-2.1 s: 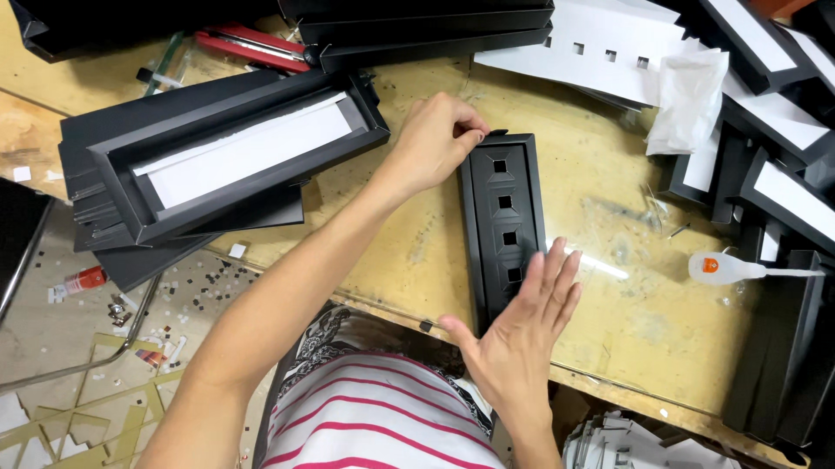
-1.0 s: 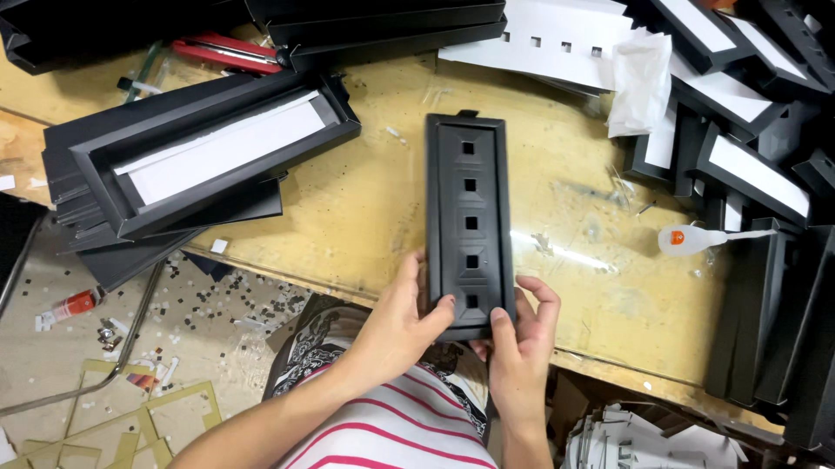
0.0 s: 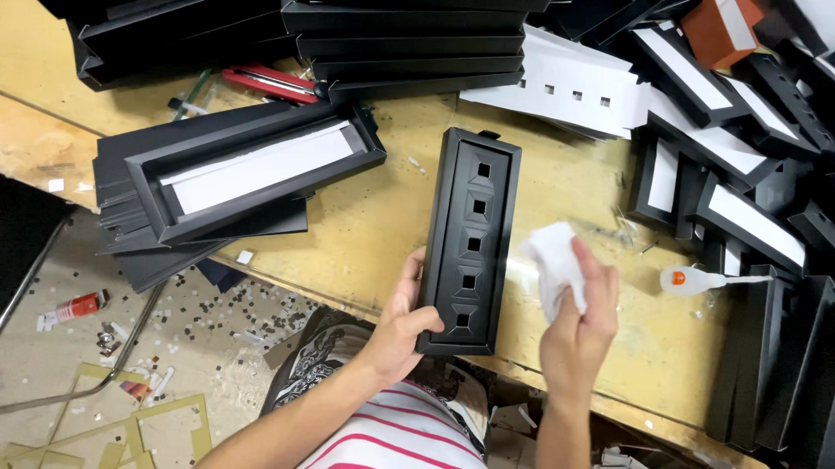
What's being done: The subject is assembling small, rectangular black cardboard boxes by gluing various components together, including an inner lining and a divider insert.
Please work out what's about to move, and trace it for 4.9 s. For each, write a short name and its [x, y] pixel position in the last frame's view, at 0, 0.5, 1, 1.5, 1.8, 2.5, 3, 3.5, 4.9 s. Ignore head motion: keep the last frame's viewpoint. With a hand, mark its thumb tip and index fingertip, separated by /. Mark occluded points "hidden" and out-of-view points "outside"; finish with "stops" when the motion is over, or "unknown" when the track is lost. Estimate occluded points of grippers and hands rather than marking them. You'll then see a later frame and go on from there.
black box with five-hole divider insert: [471, 242] [466, 242] [462, 243] [473, 248] [470, 247] [470, 247] [476, 253] [523, 322] [553, 221]
crumpled white tissue: [555, 264] [531, 269] [489, 281] [518, 301] [512, 302] [475, 326] [581, 257] [620, 272] [620, 272]
left hand: [441, 324]/[443, 257] [441, 322]/[437, 249] [441, 321]/[436, 251] [442, 323]/[437, 250] [441, 321]/[435, 249] [440, 319]/[436, 248] [437, 332]/[438, 253] [455, 396]/[478, 314] [491, 304]/[498, 287]
right hand: [571, 286]/[576, 240] [538, 266]/[531, 253] [509, 288]/[489, 255] [516, 305]/[531, 278] [506, 307]/[526, 278] [490, 320]/[482, 303] [583, 283]/[575, 260] [588, 260]/[595, 233] [536, 327]/[558, 293]

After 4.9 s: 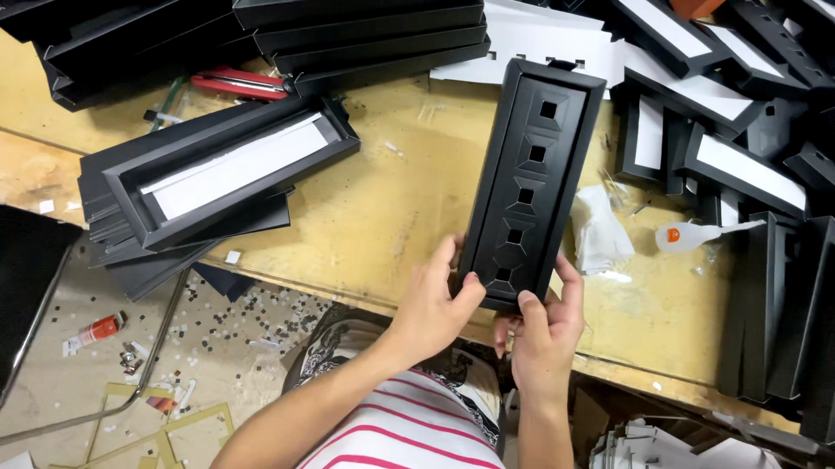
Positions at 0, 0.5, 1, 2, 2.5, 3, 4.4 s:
black box with five-hole divider insert: [530, 185] [477, 218] [496, 239] [507, 256] [501, 257] [495, 260] [499, 254]
left hand: [473, 275]/[480, 257] [451, 240]/[489, 260] [483, 272]/[500, 245] [489, 281]/[505, 251] [486, 283]/[500, 247] [478, 282]/[479, 250] [486, 273]/[490, 224]
right hand: [524, 294]/[545, 258] [498, 321]/[514, 290] [480, 320]/[485, 305] [501, 286]/[501, 286] [513, 260]/[519, 237] [536, 254]/[535, 244] [521, 235]/[520, 225]

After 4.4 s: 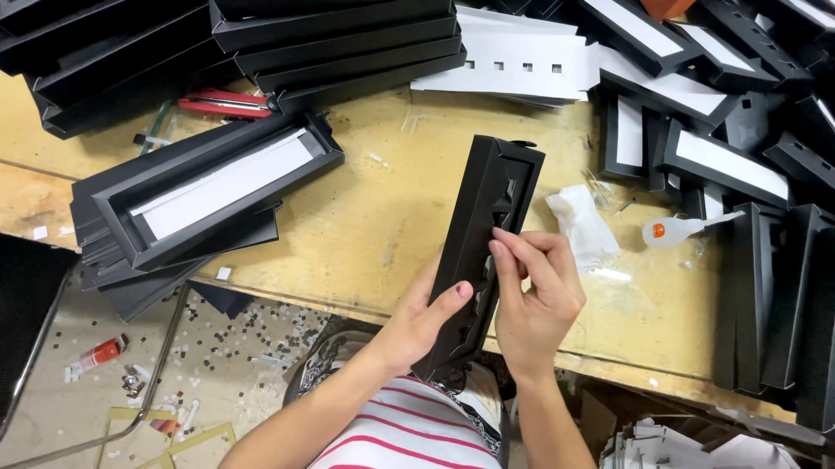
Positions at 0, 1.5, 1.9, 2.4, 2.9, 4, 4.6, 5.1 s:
black box with five-hole divider insert: [480, 258] [495, 274] [495, 279] [489, 277] [484, 289] [494, 279] stops
left hand: [469, 278]/[472, 230] [491, 308]/[493, 246] [488, 313]/[489, 255] [471, 305]/[476, 254] [471, 311]/[485, 268] [493, 311]/[496, 252] [496, 312]/[496, 248] [494, 313]/[491, 247]
right hand: [500, 238]/[498, 229] [530, 242]/[537, 266] [529, 215]/[536, 239] [524, 221]/[534, 238] [546, 211]/[551, 185] [540, 220]/[521, 219] [529, 220]/[524, 209] [561, 215]/[550, 213]

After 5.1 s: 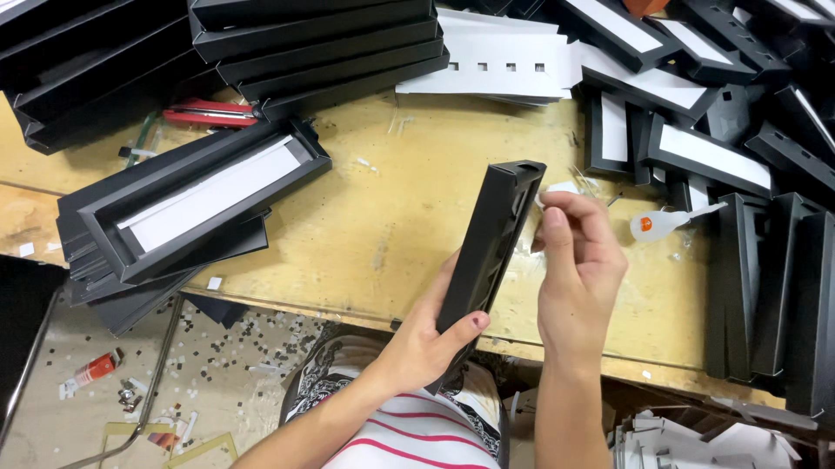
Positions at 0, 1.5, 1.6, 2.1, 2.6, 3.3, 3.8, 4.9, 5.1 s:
black box with five-hole divider insert: [484, 274] [397, 329] [401, 352] [395, 373] [411, 330] [428, 340] [435, 345] [409, 261] [415, 254]
left hand: [485, 311]/[480, 246] [383, 299]/[401, 317] [383, 318]/[401, 322] [380, 354]/[424, 350] [383, 308]/[429, 349] [409, 314]/[446, 349] [419, 315]/[446, 351] [375, 274]/[415, 251] [379, 273]/[415, 243]
right hand: [547, 212]/[536, 210] [507, 288]/[487, 280] [501, 309]/[480, 300] [484, 349]/[482, 335] [460, 352]/[440, 342] [452, 374]/[426, 365] [432, 387]/[429, 387] [414, 374]/[414, 360] [421, 376]/[422, 370]

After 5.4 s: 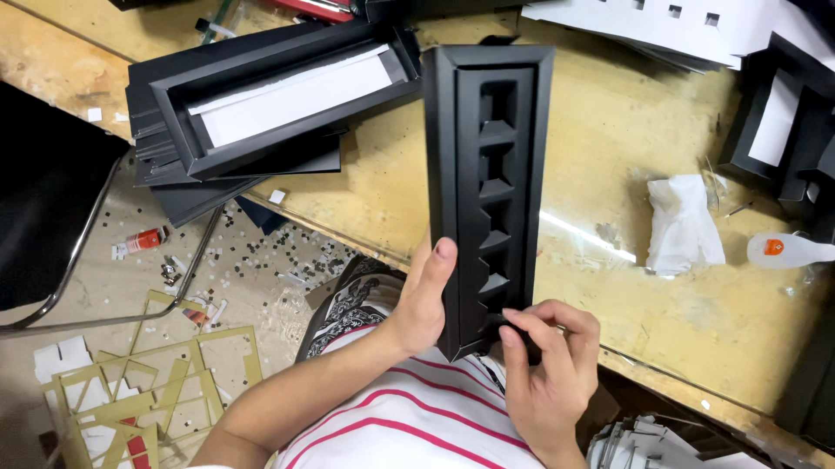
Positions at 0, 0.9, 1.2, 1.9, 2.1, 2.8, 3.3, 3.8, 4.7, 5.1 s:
black box with five-hole divider insert: [488, 198] [455, 198] [463, 203] [492, 215] [503, 221] [559, 264] [495, 219] outside [830, 338] [816, 355]
open black box with white lining: [290, 99] [290, 99] [290, 99] [290, 99] [290, 99] [290, 99] [290, 99] [290, 99] [290, 99] [319, 135]
left hand: [447, 241]/[474, 197] [435, 293]/[457, 267] [447, 293]/[469, 275] [474, 309]/[495, 305] [479, 323]/[511, 287] [505, 282]/[537, 246] [467, 249]/[517, 249] [483, 276]/[489, 191] [374, 153]/[371, 110] [332, 189]/[347, 176]
right hand: [509, 326]/[509, 310] [497, 321]/[492, 315] [512, 306]/[520, 291] [524, 309]/[528, 295] [522, 299]/[530, 277] [570, 266]/[577, 248] [541, 334]/[647, 249] [757, 446]/outside [765, 361]/[722, 365] [760, 293]/outside

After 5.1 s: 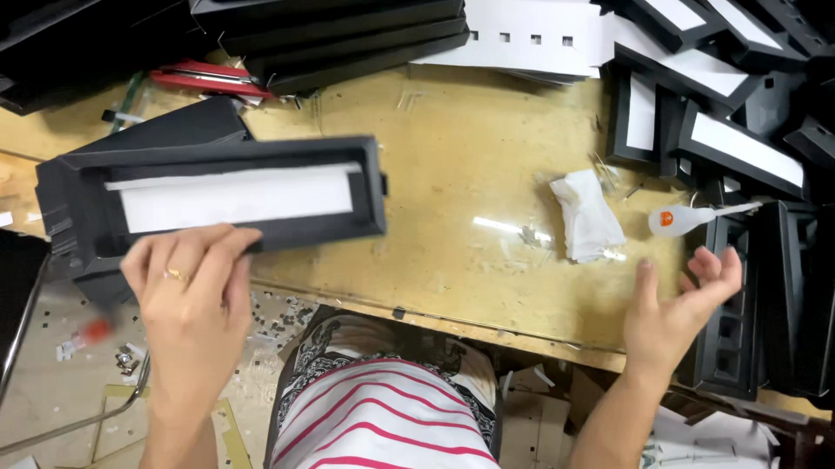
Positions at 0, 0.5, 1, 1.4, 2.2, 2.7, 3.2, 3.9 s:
open black box with white lining: [228, 198] [443, 214] [446, 235] stops
small glue bottle with long nozzle: [678, 220] [699, 221] [529, 239] [537, 215] [517, 184] [513, 207] [508, 278] [500, 326]
left hand: [247, 247]/[257, 232] [377, 209]/[410, 219] [435, 339]/[406, 238] [467, 326]/[407, 251] stops
right hand: [653, 261]/[725, 250] [685, 220]/[722, 220] [526, 241]/[544, 233] [528, 192]/[530, 197] [516, 159]/[517, 169] [514, 185]/[510, 192] [507, 257]/[505, 262] [495, 306]/[496, 306]

